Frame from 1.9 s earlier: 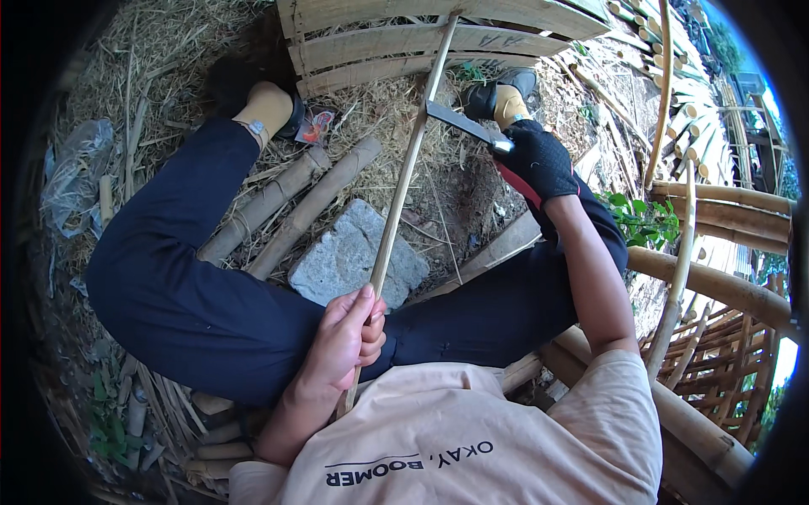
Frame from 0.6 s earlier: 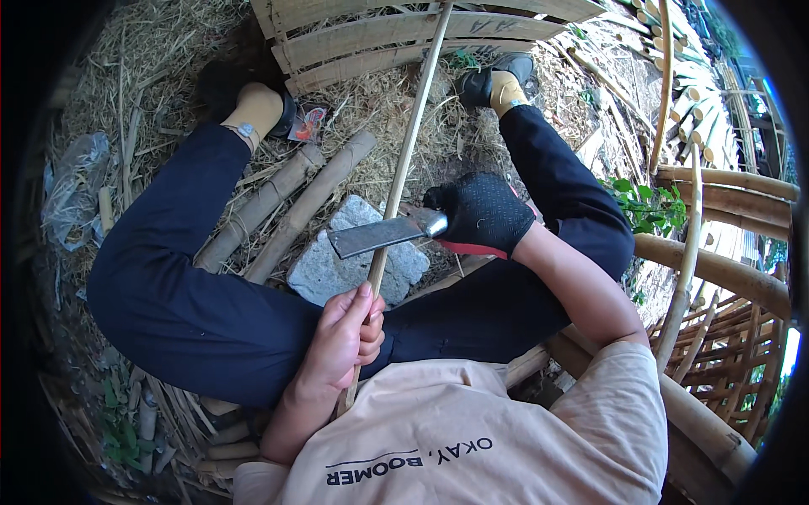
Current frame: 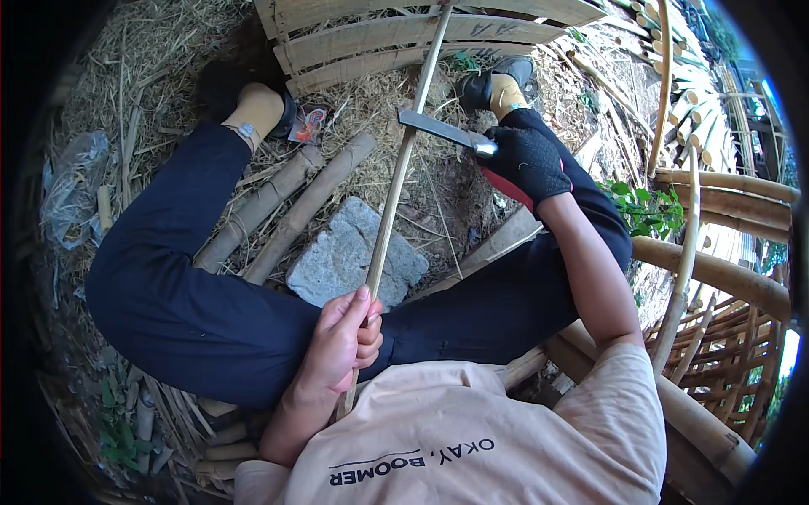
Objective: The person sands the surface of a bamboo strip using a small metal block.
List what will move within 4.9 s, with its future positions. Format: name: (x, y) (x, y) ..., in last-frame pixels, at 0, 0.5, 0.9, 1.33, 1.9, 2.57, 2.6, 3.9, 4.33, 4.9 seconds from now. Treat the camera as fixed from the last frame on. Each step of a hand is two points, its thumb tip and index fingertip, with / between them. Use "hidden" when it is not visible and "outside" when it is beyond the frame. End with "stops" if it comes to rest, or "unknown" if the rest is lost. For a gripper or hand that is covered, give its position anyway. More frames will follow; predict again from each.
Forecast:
flat metal knife: (449, 133) (403, 211) (441, 134) (398, 219) (451, 125) (407, 186) (416, 160) (451, 130) (404, 205) (415, 147)
right hand: (475, 157)/(487, 151) (447, 212)/(449, 197) (469, 159)/(478, 155) (441, 218)/(446, 201) (468, 152)/(484, 149) (454, 181)/(459, 170) (461, 169)/(468, 162) (471, 155)/(481, 150) (443, 208)/(449, 197) (456, 182)/(462, 161)

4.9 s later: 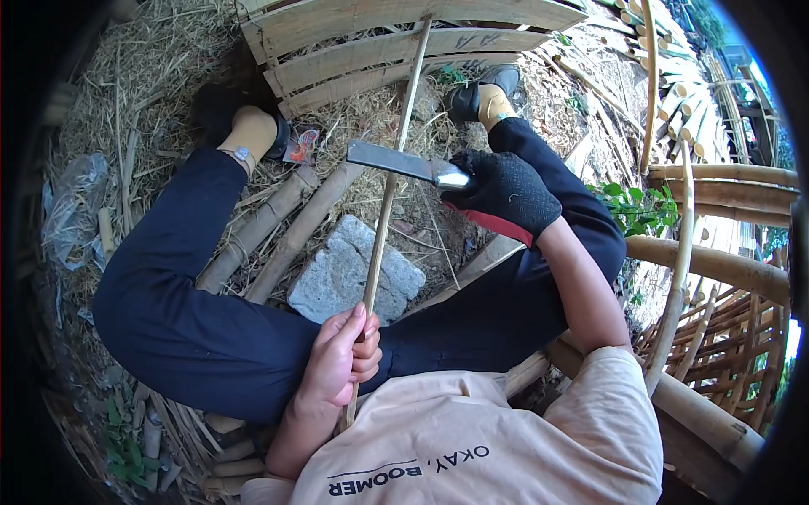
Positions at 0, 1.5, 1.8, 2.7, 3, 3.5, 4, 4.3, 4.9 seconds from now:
flat metal knife: (407, 164) (371, 274) (394, 199) (397, 193) (416, 152) (396, 192) (405, 168) (437, 96) (386, 184)
left hand: (360, 302)/(366, 334) (364, 301)/(372, 333) (365, 301)/(372, 334) (358, 301)/(365, 334) (361, 303)/(364, 337) (354, 302)/(359, 337) (356, 304)/(357, 339) (354, 311)/(351, 346) (358, 306)/(360, 339)
right hand: (448, 197)/(454, 176) (434, 265)/(434, 256) (447, 209)/(451, 202) (439, 200)/(446, 187) (451, 174)/(456, 167) (444, 194)/(447, 183) (448, 181)/(455, 173) (467, 128)/(471, 124) (437, 192)/(443, 176)

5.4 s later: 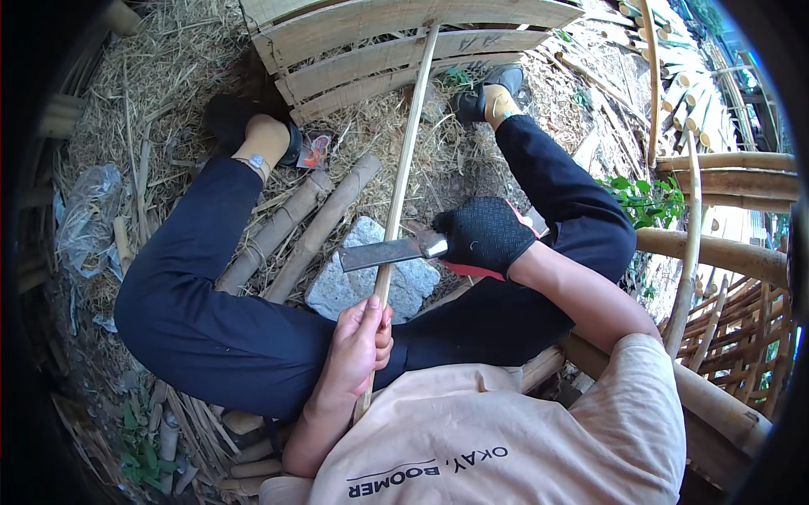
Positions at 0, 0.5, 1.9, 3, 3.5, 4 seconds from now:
flat metal knife: (394, 251) (432, 148) (396, 259) (436, 162) (402, 271) (439, 166)
right hand: (447, 246)/(449, 237) (469, 174)/(479, 171) (442, 263)/(443, 245) (485, 175)/(489, 166) (458, 257)/(450, 244) (479, 179)/(486, 174)

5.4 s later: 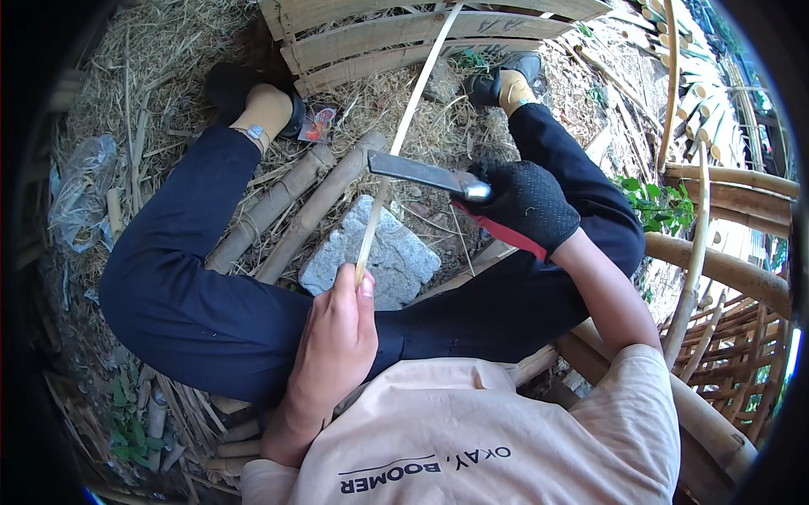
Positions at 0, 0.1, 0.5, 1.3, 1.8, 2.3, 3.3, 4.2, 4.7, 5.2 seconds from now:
long thin bamboo strip: (379, 199) (378, 189) (383, 193) (383, 197) (378, 198) (384, 197) (384, 198) (378, 183) (385, 196) (383, 185)
flat metal knife: (427, 175) (398, 213) (384, 226) (432, 134) (383, 226) (459, 101) (459, 103) (383, 198) (412, 152) (380, 203)
right hand: (460, 201)/(475, 187) (439, 228)/(452, 212) (449, 220)/(442, 214) (459, 164)/(472, 155) (439, 218)/(437, 208) (478, 135)/(490, 130) (489, 129)/(494, 127) (441, 197)/(442, 187) (444, 174)/(458, 164) (444, 205)/(440, 196)

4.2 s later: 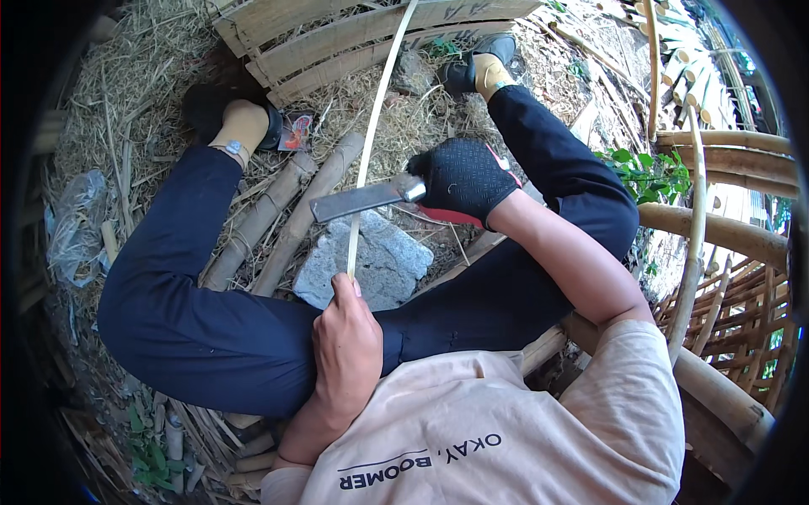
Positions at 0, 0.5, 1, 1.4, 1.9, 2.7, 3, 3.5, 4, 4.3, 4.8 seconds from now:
long thin bamboo strip: (360, 182) (369, 195) (366, 184) (365, 180) (364, 194) (360, 188) (359, 192) (358, 198) (354, 188) (371, 192) (367, 192)
flat metal knife: (369, 197) (393, 147) (366, 202) (371, 193) (395, 151) (368, 211) (385, 157) (378, 178) (364, 222) (433, 86) (400, 123)
right hand: (428, 190)/(428, 180) (428, 166)/(441, 154) (431, 198)/(426, 188) (431, 180)/(430, 171) (433, 167)/(444, 155) (429, 197)/(423, 187) (438, 163)/(439, 155) (417, 189)/(429, 173) (423, 205)/(420, 198) (464, 118)/(469, 112) (433, 147)/(450, 137)

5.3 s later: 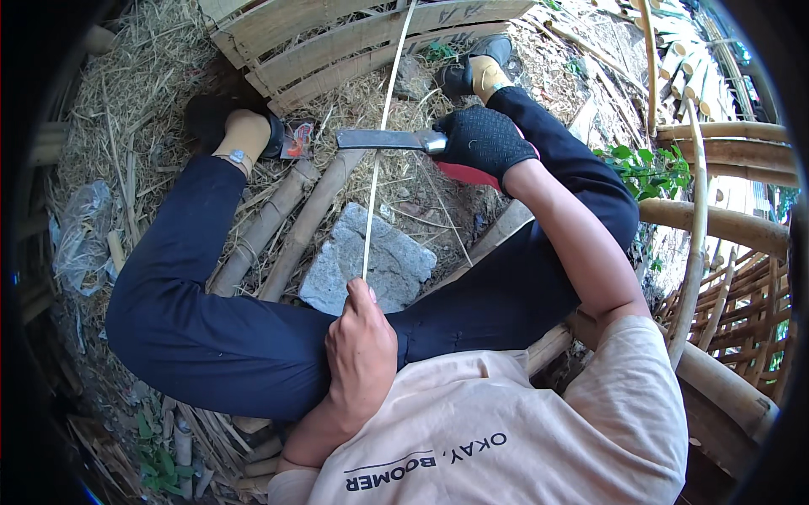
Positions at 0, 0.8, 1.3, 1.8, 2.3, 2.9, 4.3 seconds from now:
flat metal knife: (391, 140) (394, 143) (384, 145) (443, 51) (377, 172) (435, 50) (395, 123)
right hand: (436, 153)/(441, 147) (427, 162)/(441, 150) (435, 141)/(440, 135) (477, 74)/(485, 68) (428, 170)/(438, 158) (475, 71)/(483, 65) (442, 121)/(442, 116)

